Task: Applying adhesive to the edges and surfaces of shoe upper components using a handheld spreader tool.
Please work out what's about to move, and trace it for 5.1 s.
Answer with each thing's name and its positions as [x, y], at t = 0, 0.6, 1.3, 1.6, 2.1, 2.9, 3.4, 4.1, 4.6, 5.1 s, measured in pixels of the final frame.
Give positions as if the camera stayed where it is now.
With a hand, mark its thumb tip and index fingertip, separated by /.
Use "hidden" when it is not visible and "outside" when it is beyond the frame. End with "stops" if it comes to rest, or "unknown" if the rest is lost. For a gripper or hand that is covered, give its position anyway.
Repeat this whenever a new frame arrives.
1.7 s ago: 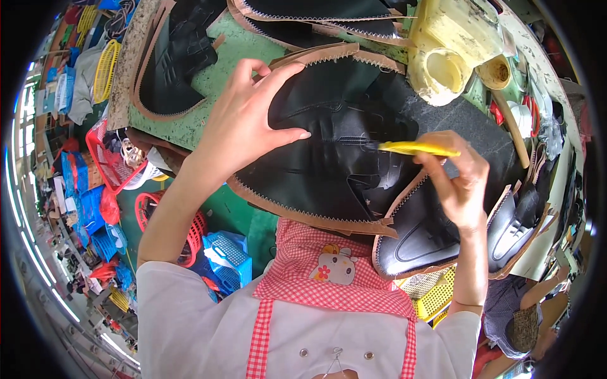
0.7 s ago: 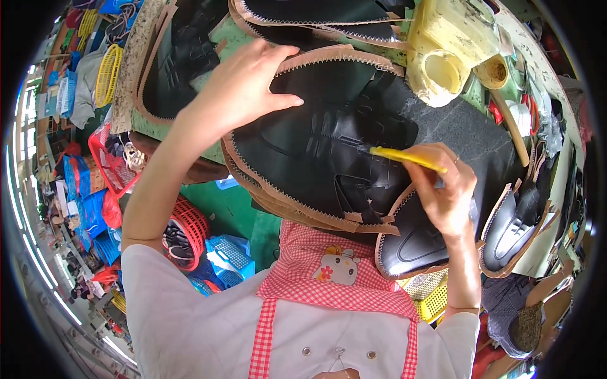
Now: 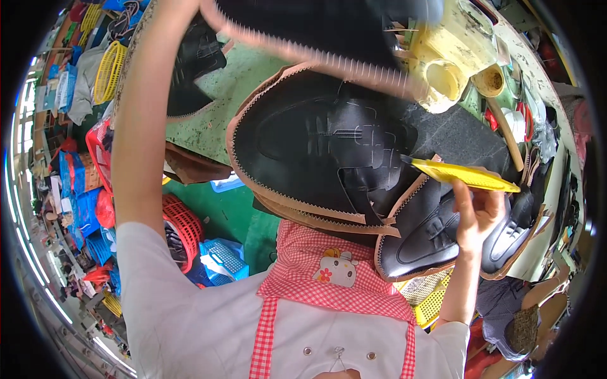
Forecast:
yellow glue brush: [462, 175] [440, 142] [489, 115] [491, 121] [443, 162] [482, 162] [429, 160] [395, 124] [489, 150] [430, 155]
black shoe upper with tan trim: [318, 28] outside outside outside hidden hidden hidden hidden hidden hidden
black shoe upper with tan trim: [318, 142] [323, 135] [323, 133] [326, 134] outside hidden hidden hidden hidden hidden
black shoe upper with tan trim: hidden hidden hidden hidden [340, 151] [349, 56] [321, 5] hidden hidden hidden
black shoe upper with tan trim: hidden hidden hidden hidden hidden [342, 169] [339, 157] [344, 7] hidden hidden
black shoe upper with tan trim: hidden hidden hidden hidden hidden hidden [323, 71] [323, 71] [332, 62] outside
left hand: outside [291, 89]/[286, 68] [290, 72]/[289, 64] [300, 61]/[298, 57] [307, 4]/outside outside [302, 114]/[293, 95] [292, 62]/[285, 49] outside [301, 82]/[309, 56]
right hand: [451, 184]/[461, 175] [438, 149]/[445, 142] [484, 122]/[492, 114] [486, 128]/[495, 117] [441, 166]/[445, 157] [471, 168]/[477, 162] [433, 169]/[435, 163] [406, 134]/[410, 121] [478, 152]/[487, 143] [434, 162]/[438, 155]

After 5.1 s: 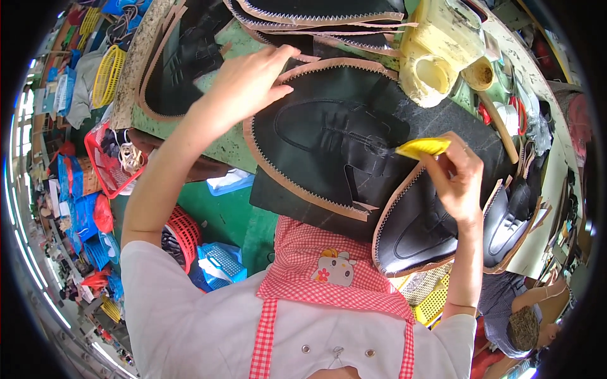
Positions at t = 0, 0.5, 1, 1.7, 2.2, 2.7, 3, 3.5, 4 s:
yellow glue brush: [421, 148] [477, 152] [478, 152] [478, 160] [423, 157] [469, 68] [462, 61] stops
black shoe upper with tan trim: [327, 133] [333, 143] [340, 158] [307, 6] [312, 12] [312, 12] hidden hidden hidden
black shoe upper with tan trim: hidden hidden hidden [348, 141] [348, 141] [352, 156] outside outside outside
black shoe upper with tan trim: [419, 229] [419, 229] [419, 229] [419, 229] [419, 229] [419, 229] [419, 229] [490, 236] [493, 228]
left hand: [289, 81]/[296, 56] [294, 90]/[288, 72] [298, 89]/[295, 80] outside [328, 120]/[339, 104] [335, 115]/[333, 88] outside outside [416, 207]/[442, 190]
right hand: [426, 155]/[429, 147] [470, 159]/[478, 154] [473, 159]/[480, 154] [474, 165]/[483, 158] [431, 166]/[432, 158] [472, 80]/[482, 76] [470, 180]/[482, 166] [509, 225]/[514, 207] [509, 207]/[521, 192]

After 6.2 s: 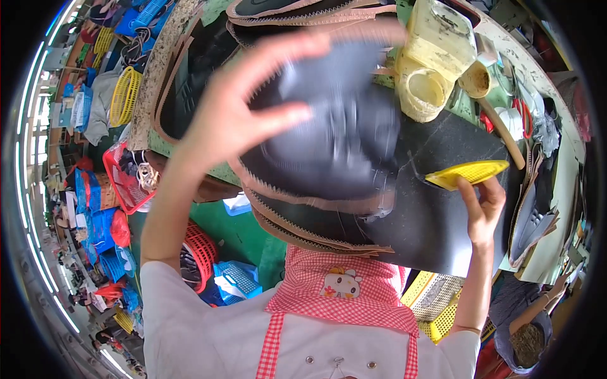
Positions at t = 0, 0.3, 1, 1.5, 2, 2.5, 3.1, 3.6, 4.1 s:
yellow glue brush: [465, 174] [440, 182] [459, 185] [452, 188] [451, 175] [438, 191] [439, 187] [444, 198] [440, 192]
black shoe upper with tan trim: [318, 128] [268, 20] [275, 9] hidden hidden hidden hidden hidden hidden
black shoe upper with tan trim: [313, 220] [313, 220] [320, 171] [285, 24] [292, 26] hidden hidden hidden hidden
black shoe upper with tan trim: hidden hidden hidden [323, 173] [328, 174] [303, 31] [303, 22] hidden hidden
black shoe upper with tan trim: hidden hidden hidden hidden hidden [327, 184] [330, 177] [312, 31] [312, 35]
left hand: [301, 111]/[307, 39] outside [287, 108]/[281, 101] outside [311, 130]/[307, 106] outside [290, 129]/[289, 118] outside [299, 146]/[293, 118]
right hand: [454, 181]/[455, 173] [433, 190]/[435, 182] [452, 192]/[455, 189] [443, 192]/[445, 187] [440, 183]/[441, 176] [425, 192]/[427, 187] [435, 193]/[437, 187] [435, 200]/[436, 194] [433, 196]/[435, 193]

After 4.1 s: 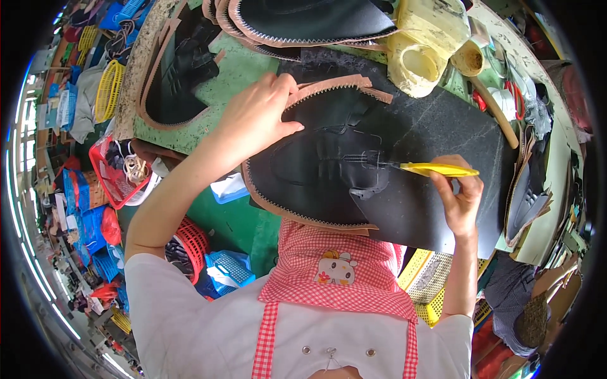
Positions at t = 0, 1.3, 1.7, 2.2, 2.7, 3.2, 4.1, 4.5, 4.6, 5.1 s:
yellow glue brush: [436, 170] [466, 168] [433, 179] [413, 198] [424, 181] [430, 175] [385, 180] [486, 107] [488, 72] [478, 67]
black shoe upper with tan trim: [321, 156] outside [313, 0] hidden hidden hidden hidden hidden hidden hidden
black shoe upper with tan trim: hidden [330, 169] [330, 169] [331, 170] [289, 20] [303, 19] [303, 19] [303, 19] [303, 19] hidden
black shoe upper with tan trim: hidden [294, 102] [294, 102] [294, 102] [294, 102] [322, 153] [322, 155] [325, 170] [333, 117] outside
left hand: [293, 124]/[288, 96] [318, 36]/outside [306, 14]/outside [315, 119]/[316, 95] outside [301, 95]/[296, 87] [315, 111]/[314, 85] [318, 123]/[315, 101] [304, 58]/[302, 38] [289, 24]/outside
right hand: [429, 173]/[431, 169] [462, 173]/[463, 169] [425, 185]/[428, 179] [417, 203]/[416, 198] [418, 184]/[420, 178] [423, 181]/[423, 176] [392, 187]/[389, 177] [473, 113]/[478, 108] [472, 81]/[478, 80] [471, 79]/[475, 79]

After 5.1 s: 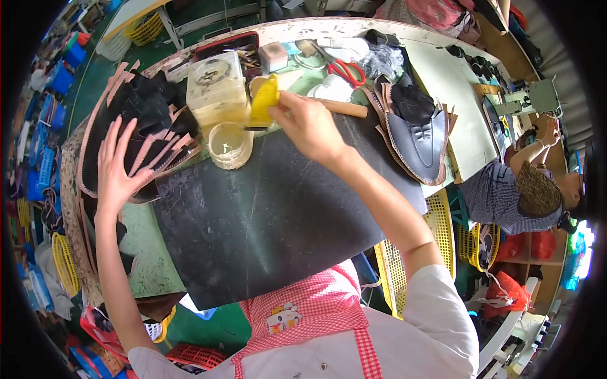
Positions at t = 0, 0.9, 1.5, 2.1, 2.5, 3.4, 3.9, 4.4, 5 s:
yellow glue brush: [263, 102] [223, 112] [223, 112] [223, 112] [223, 112] [223, 112] [270, 98] [257, 219] [282, 182]
black shoe upper with tan trim: [417, 135] [417, 135] [405, 134] [320, 216] [315, 244] [202, 250] stops
left hand: [143, 172]/[132, 120] [251, 193]/[268, 191] [381, 160]/[369, 142] [268, 225]/[252, 180] [283, 228]/[275, 204] [177, 247]/[154, 211] [189, 259]/[167, 215] [193, 251]/[176, 213] [175, 226]/[166, 208]
right hand: [273, 112]/[280, 105] [346, 98]/[352, 83] [433, 135]/[431, 145] [418, 205]/[411, 210] [359, 235]/[356, 210] [255, 105]/[262, 91] [275, 107]/[276, 97] [265, 218]/[259, 211] [287, 190]/[287, 178]

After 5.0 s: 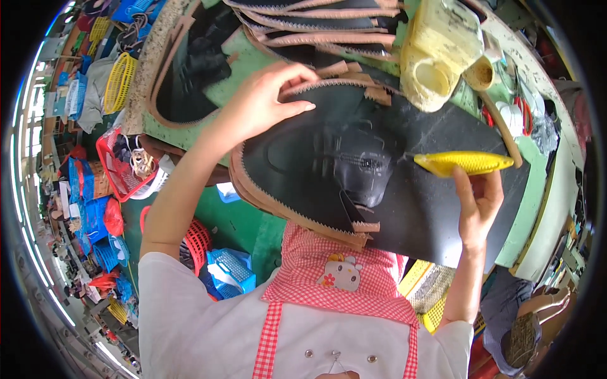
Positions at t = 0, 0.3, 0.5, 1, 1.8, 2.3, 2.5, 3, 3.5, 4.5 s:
yellow glue brush: [461, 163] [467, 176] [471, 173] [475, 179] [394, 149] [452, 156] [463, 177] [414, 171] [470, 187] [435, 195]
black shoe upper with tan trim: [318, 156] [322, 155] [321, 154] [326, 153] outside outside hidden hidden hidden hidden
black shoe upper with tan trim: hidden hidden hidden hidden [315, 152] [319, 156] [320, 34] [310, 18] hidden hidden
black shoe upper with tan trim: hidden hidden hidden hidden hidden hidden [316, 167] [314, 163] [332, 109] [315, 13]
black shoe upper with tan trim: hidden hidden hidden hidden hidden hidden hidden hidden [298, 196] [329, 164]
left hand: [307, 107]/[311, 83] [312, 94]/[305, 85] [305, 113]/[301, 90] [314, 80]/[306, 72] [294, 112]/[290, 81] [296, 88]/[291, 78] outside [295, 104]/[290, 92] [280, 33]/[277, 19] [313, 108]/[310, 91]
right hand: [454, 171]/[461, 163] [461, 182]/[469, 174] [466, 178]/[473, 173] [472, 183]/[479, 175] [405, 158]/[408, 149] [448, 164]/[454, 157] [451, 183]/[460, 173] [413, 177]/[417, 169] [467, 189]/[473, 184] [430, 198]/[435, 196]

